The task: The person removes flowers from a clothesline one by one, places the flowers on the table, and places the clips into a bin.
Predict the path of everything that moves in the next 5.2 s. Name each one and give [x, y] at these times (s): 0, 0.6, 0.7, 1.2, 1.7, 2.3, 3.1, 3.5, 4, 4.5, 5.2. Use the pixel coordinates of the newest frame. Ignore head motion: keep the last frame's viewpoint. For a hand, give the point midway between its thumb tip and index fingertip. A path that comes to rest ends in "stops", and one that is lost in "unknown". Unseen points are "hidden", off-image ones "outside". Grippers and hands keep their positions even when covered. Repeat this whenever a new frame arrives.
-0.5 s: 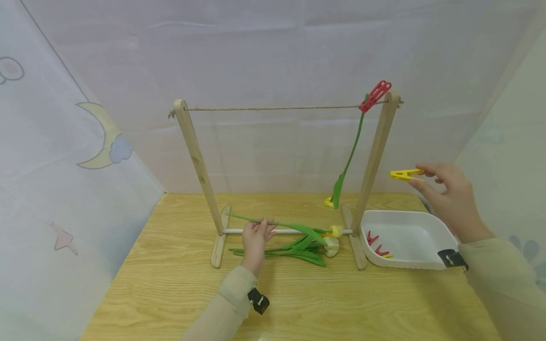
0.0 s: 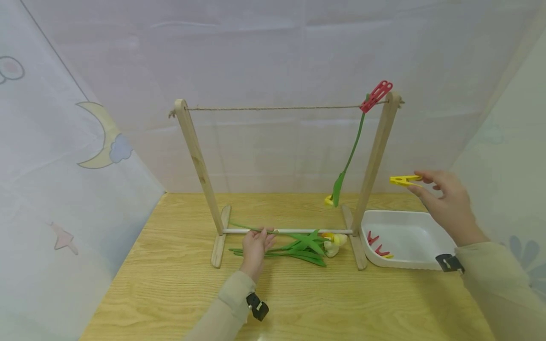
yellow clothes clip: [405, 180] [400, 185] [399, 186] [396, 192] [393, 196] [390, 212] [390, 238] [394, 245] [398, 251] [401, 257] [401, 257]
yellow artificial tulip: [288, 235] [290, 243] [290, 245] [290, 250] [290, 254] stops
left hand: [270, 229] [272, 240] [272, 241] [270, 246] [271, 252] [272, 257] [270, 259] [271, 259] [269, 257] [269, 254] [270, 245]
right hand: [420, 180] [414, 186] [414, 187] [410, 191] [406, 196] [400, 211] [399, 237] [407, 244] unknown

